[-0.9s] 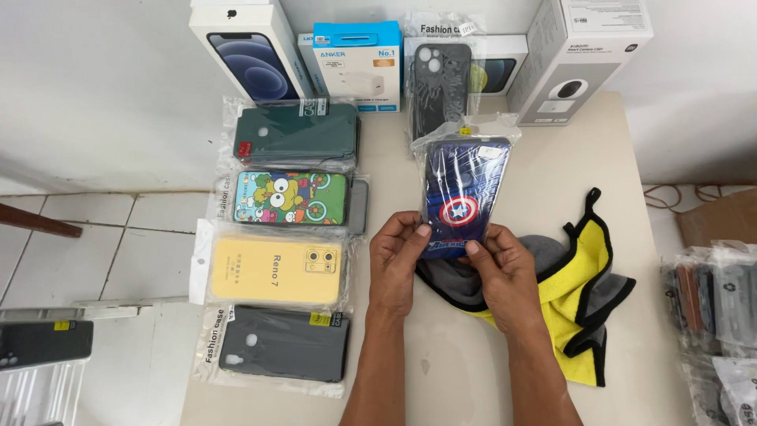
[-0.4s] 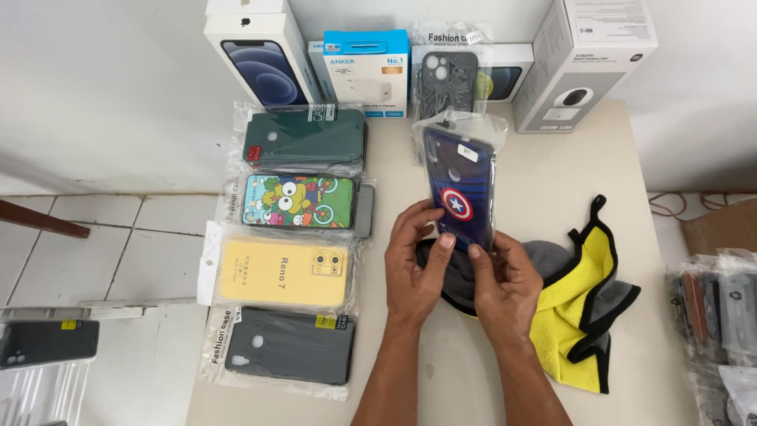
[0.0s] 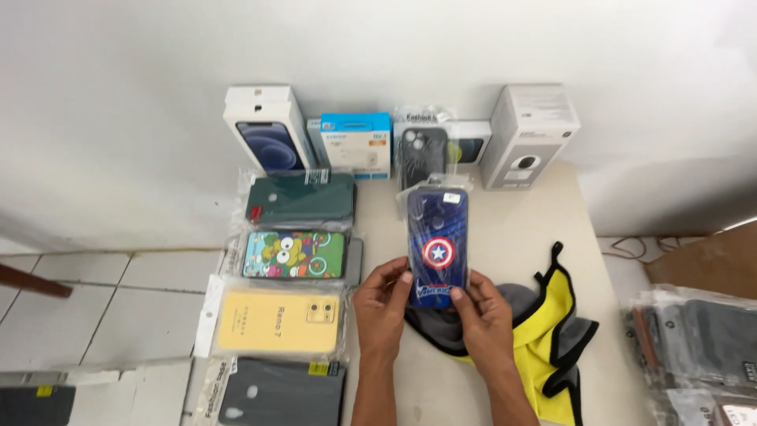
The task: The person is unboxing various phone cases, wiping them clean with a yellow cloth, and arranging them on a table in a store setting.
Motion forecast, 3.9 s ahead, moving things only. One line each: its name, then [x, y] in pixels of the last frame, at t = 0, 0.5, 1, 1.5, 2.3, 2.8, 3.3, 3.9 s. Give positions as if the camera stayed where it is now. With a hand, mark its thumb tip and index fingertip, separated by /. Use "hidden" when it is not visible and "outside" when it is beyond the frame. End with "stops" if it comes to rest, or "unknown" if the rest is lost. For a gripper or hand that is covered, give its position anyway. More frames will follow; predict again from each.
blue Captain America phone case in plastic sleeve: [438, 245] [436, 249] [421, 249] [428, 265] [425, 250] [439, 244] [416, 244] [417, 250]
left hand: [409, 274]/[406, 261] [413, 276]/[403, 262] [418, 276]/[416, 270] [417, 277]/[419, 286] [401, 284]/[415, 270] [436, 289]/[412, 254] [420, 279]/[410, 276] [421, 283]/[416, 267]
right hand: [454, 289]/[456, 270] [455, 290]/[449, 273] [424, 311]/[422, 287] [463, 289]/[464, 270] [450, 294]/[448, 295] [457, 294]/[454, 286] [427, 314]/[425, 283] [420, 311]/[448, 281]

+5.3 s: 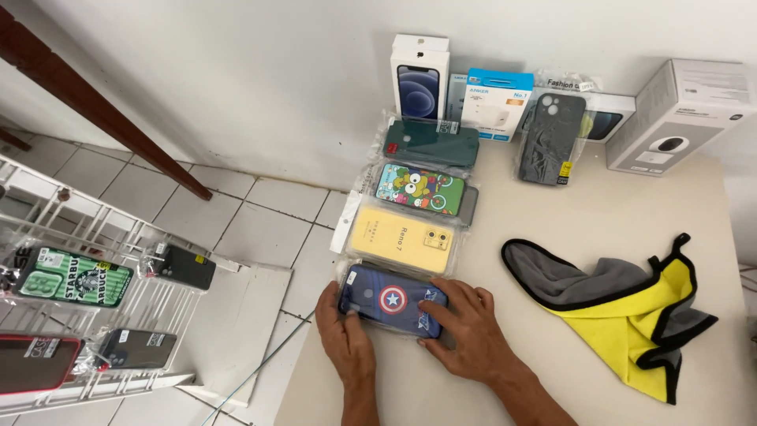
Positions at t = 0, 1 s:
left hand: [349, 316]/[332, 284] [409, 303]/[359, 273]
right hand: [421, 339]/[423, 307] [456, 354]/[448, 342]

